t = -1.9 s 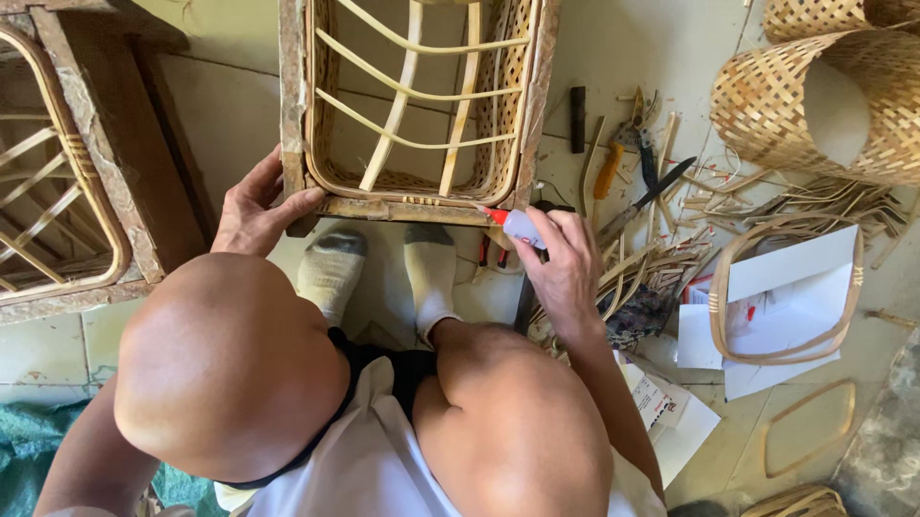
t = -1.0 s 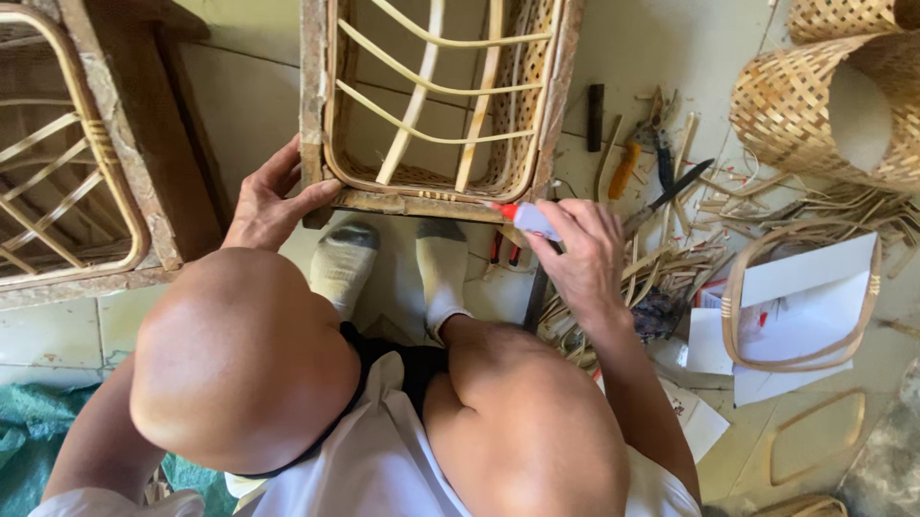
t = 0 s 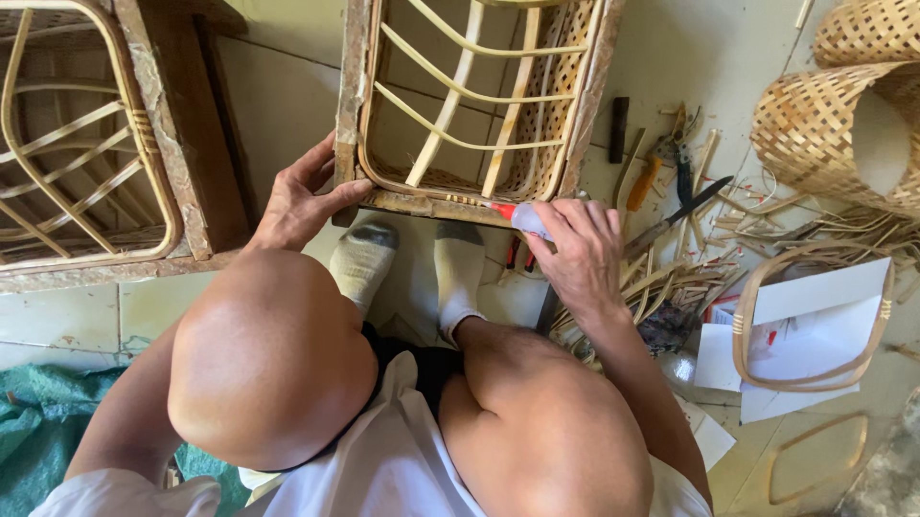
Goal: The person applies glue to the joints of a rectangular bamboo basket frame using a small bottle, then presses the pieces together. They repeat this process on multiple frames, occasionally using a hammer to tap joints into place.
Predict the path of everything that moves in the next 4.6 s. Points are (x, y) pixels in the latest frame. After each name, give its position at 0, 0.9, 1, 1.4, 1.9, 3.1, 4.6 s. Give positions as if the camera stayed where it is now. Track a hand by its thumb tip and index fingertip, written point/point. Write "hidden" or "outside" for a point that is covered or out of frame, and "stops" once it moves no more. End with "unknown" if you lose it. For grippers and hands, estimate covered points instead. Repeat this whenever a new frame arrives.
small glue bottle with red nozzle: (526, 218) (480, 215) (479, 216) (455, 216) (439, 213) (366, 86) outside
left hand: (365, 190)/(343, 127) (359, 196)/(340, 132) (359, 197)/(340, 134) (357, 199)/(337, 133) (355, 201)/(333, 135) (337, 190)/(331, 147) (335, 197)/(329, 153)
right hand: (528, 233)/(537, 204) (485, 229)/(489, 201) (484, 230)/(488, 202) (455, 231)/(462, 201) (440, 231)/(445, 199) (384, 69)/(358, 59) outside

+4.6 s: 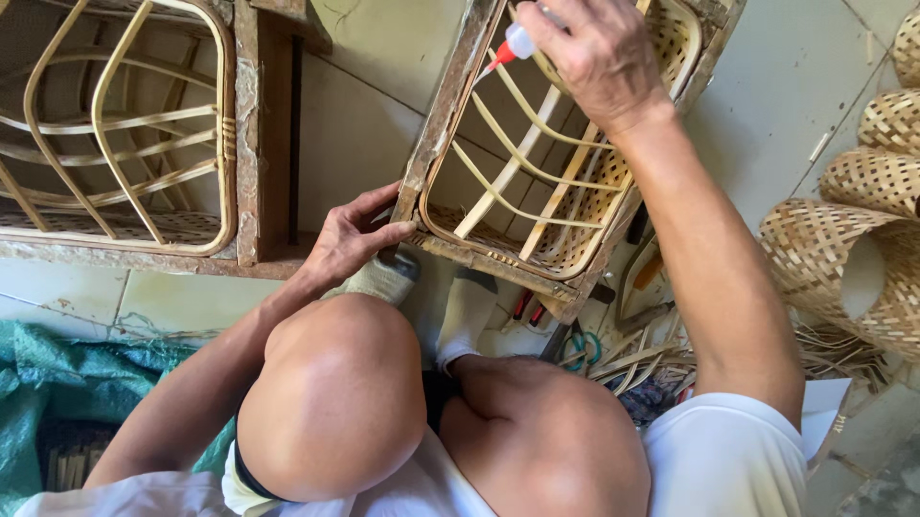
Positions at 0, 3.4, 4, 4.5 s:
small glue bottle with red nozzle: (519, 40) outside outside outside
right hand: (539, 20)/(531, 18) outside outside outside

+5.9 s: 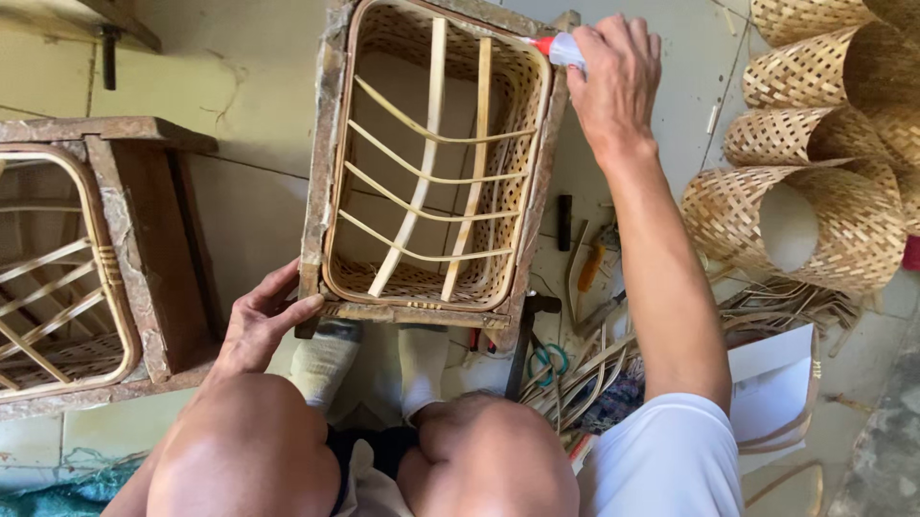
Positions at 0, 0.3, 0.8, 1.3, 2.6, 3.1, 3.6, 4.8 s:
small glue bottle with red nozzle: (565, 49) (588, 57) (549, 179) (552, 194) (422, 228) (362, 176) (364, 148) (367, 78)
left hand: (316, 303)/(306, 259) (315, 303)/(305, 259) (313, 301)/(302, 258) (314, 303)/(302, 261) (308, 277)/(308, 247) stops
right hand: (575, 65)/(581, 44) (581, 76)/(597, 52) (554, 180)/(547, 185) (555, 198)/(548, 202) (435, 234)/(424, 210) (375, 161)/(351, 154) (375, 130)/(359, 124) (380, 57)/(367, 54)

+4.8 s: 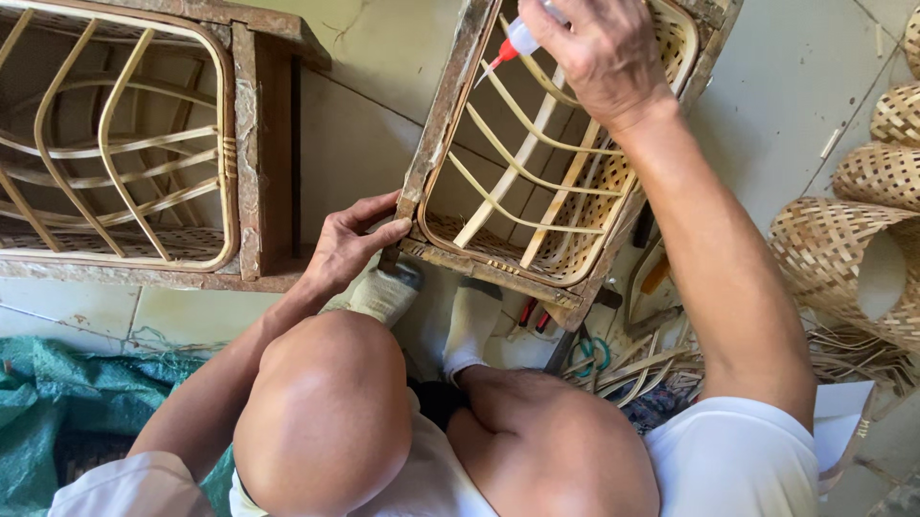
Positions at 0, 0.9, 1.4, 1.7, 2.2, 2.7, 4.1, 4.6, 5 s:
small glue bottle with red nozzle: (522, 36) hidden hidden (647, 260) (619, 254) (621, 256) (570, 311) (558, 306) (544, 302)
left hand: (404, 227)/(404, 195) (404, 229)/(405, 195) (401, 229)/(404, 195) (410, 244)/(403, 200) (420, 281)/(407, 211) (419, 285)/(404, 212) (420, 254)/(405, 202) (421, 255)/(406, 202) (422, 262)/(408, 203)

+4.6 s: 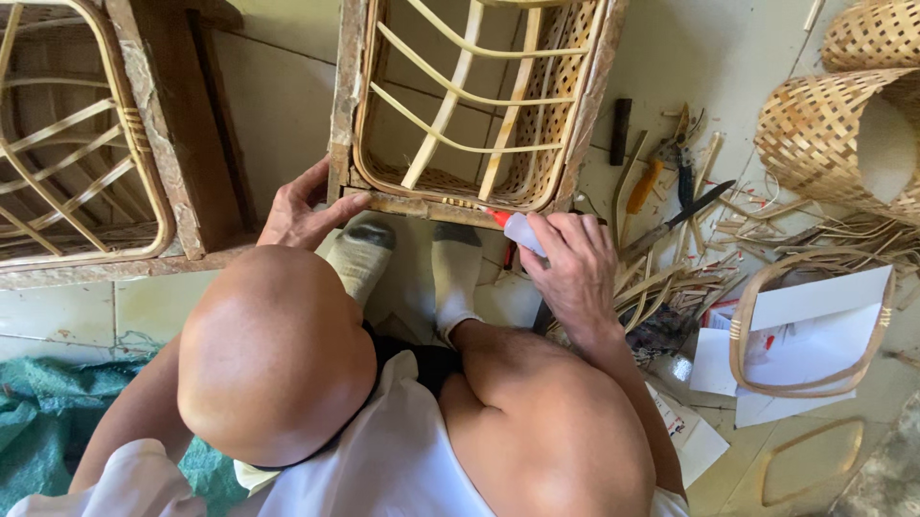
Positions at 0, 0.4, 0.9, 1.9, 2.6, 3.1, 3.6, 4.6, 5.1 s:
small glue bottle with red nozzle: (522, 230) (504, 227) (485, 225) (553, 193) (611, 214) (609, 218) (598, 223) (603, 219) (623, 228)
left hand: (365, 200)/(345, 151) (367, 207)/(346, 151) (361, 199)/(343, 157) (356, 197)/(339, 158) (330, 165)/(348, 172) (322, 160)/(344, 169) (319, 165)/(343, 180) (299, 170)/(332, 183) (291, 165)/(328, 176)
right hand: (527, 244)/(533, 215) (509, 241)/(513, 213) (493, 237)/(494, 210) (534, 208)/(542, 186) (610, 215)/(614, 202) (608, 221)/(612, 206) (597, 224)/(599, 212) (599, 220)/(603, 206) (613, 222)/(623, 209)

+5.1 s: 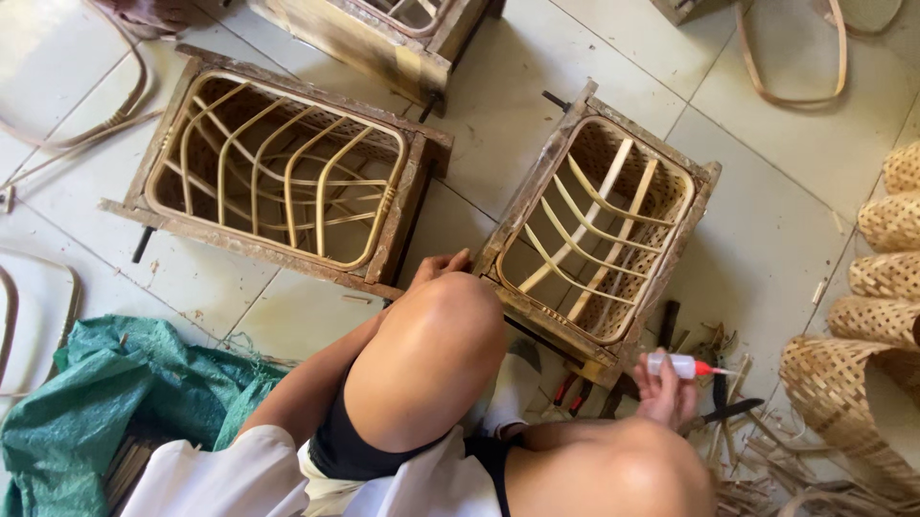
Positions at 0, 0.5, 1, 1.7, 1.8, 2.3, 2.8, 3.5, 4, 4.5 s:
small glue bottle with red nozzle: (674, 366) (713, 287) (697, 181) (670, 161) (670, 160) (659, 151) (657, 146) (693, 182) (668, 172) (740, 185)
left hand: (459, 248)/(470, 265) (481, 205)/(489, 220) (547, 161)/(541, 163) (548, 160)/(539, 162) (548, 160)/(539, 161) (544, 157)/(538, 160) (540, 151)/(534, 170) (540, 155)/(532, 179) (523, 147)/(529, 166) (518, 144)/(528, 168)
right hand: (667, 357)/(675, 353) (695, 292)/(718, 283) (691, 196)/(709, 172) (674, 175)/(683, 157) (673, 174)/(682, 157) (665, 165)/(672, 150) (664, 160)/(670, 144) (696, 195)/(706, 180) (664, 183)/(678, 162) (713, 195)/(729, 183)

